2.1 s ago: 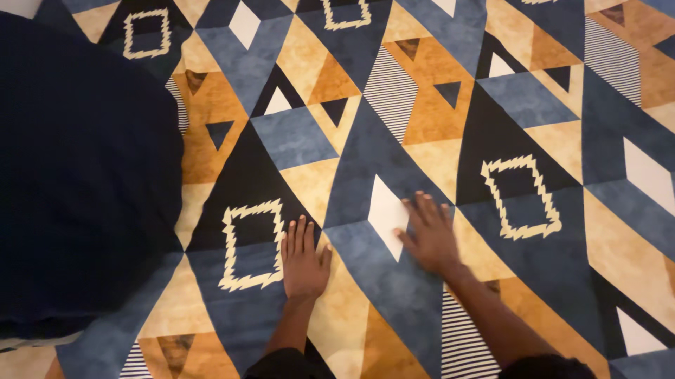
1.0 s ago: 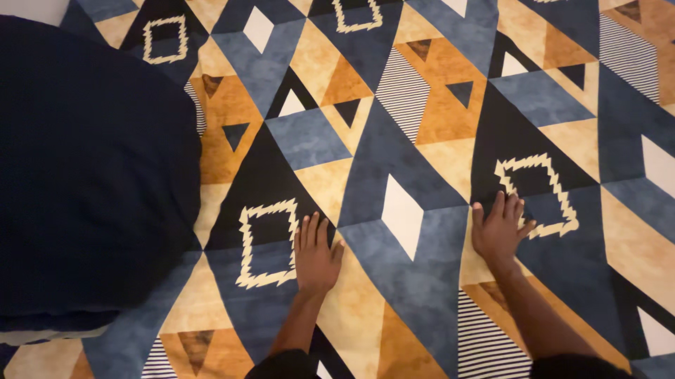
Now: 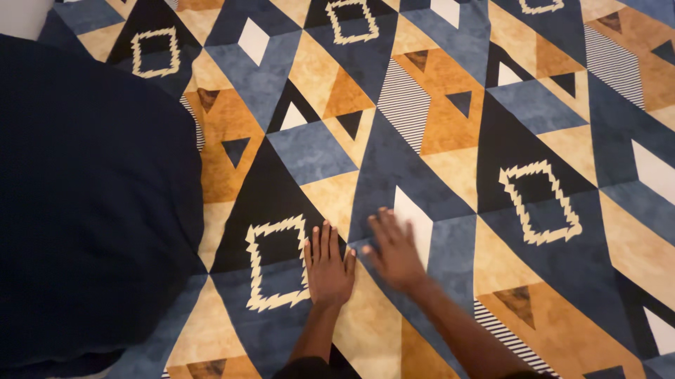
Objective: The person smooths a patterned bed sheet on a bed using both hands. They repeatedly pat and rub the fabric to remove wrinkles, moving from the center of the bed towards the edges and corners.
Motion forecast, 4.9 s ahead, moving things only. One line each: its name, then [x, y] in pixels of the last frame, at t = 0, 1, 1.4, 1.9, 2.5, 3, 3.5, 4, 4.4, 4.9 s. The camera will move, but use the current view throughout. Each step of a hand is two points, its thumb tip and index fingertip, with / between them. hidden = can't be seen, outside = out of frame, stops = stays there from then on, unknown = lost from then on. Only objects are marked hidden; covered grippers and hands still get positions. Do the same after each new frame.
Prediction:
left hand: [352, 249]/[332, 226] [409, 253]/[388, 229] [411, 252]/[391, 229] [409, 253]/[390, 231] [419, 271]/[402, 247] [418, 273]/[401, 249] [447, 264]/[433, 241] [461, 246]/[434, 224] [468, 244]/[439, 222] [467, 241]/[439, 219]
right hand: [371, 246]/[380, 215] [481, 237]/[493, 206] [510, 230]/[525, 202] [495, 243]/[515, 216] [517, 246]/[537, 227] [494, 269]/[505, 239] [457, 260]/[463, 230] [532, 232]/[546, 210] [548, 229]/[559, 198] [513, 220]/[522, 197]

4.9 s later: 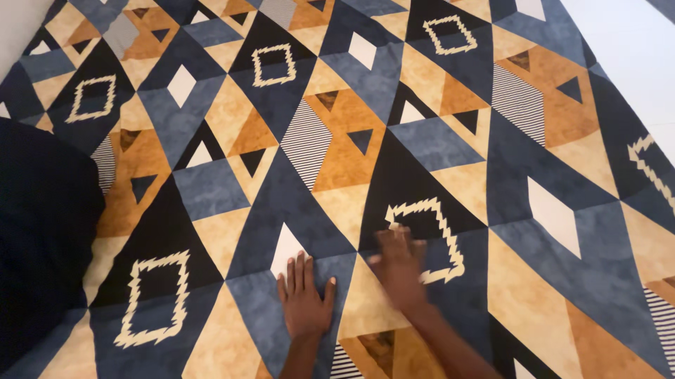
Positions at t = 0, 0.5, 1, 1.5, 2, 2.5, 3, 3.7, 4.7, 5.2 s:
left hand: [332, 280]/[307, 258] [328, 277]/[305, 256] [311, 260]/[285, 237] [309, 258]/[284, 237] [309, 259]/[284, 238] [312, 259]/[287, 238] [378, 272]/[359, 248] [382, 272]/[364, 248] [374, 295]/[356, 270] [372, 300]/[354, 275]
right hand: [377, 258]/[388, 234] [439, 236]/[458, 215] [346, 270]/[354, 241] [390, 246]/[407, 229] [426, 249]/[444, 231] [356, 268]/[365, 238] [434, 245]/[452, 223] [518, 230]/[539, 212] [403, 294]/[409, 263] [456, 288]/[475, 266]

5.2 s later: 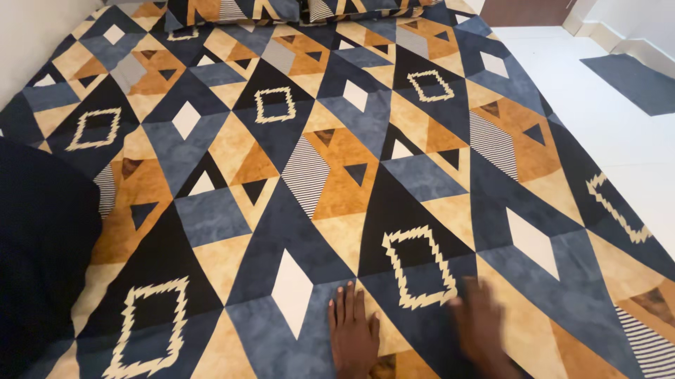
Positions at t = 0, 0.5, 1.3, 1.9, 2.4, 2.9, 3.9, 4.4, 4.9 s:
left hand: [375, 315]/[357, 291] [374, 318]/[361, 295] [408, 309]/[390, 285] [411, 309]/[394, 285] [409, 308]/[395, 283] [408, 311]/[393, 287] [446, 328]/[428, 302] [459, 332]/[442, 303] [462, 334]/[445, 307]
right hand: [455, 303]/[471, 281] [437, 308]/[444, 279] [500, 284]/[510, 259] [463, 298]/[469, 271] [460, 294]/[470, 269] [518, 298]/[536, 281] [490, 308]/[501, 285] [553, 300]/[568, 275] [479, 339]/[484, 304]

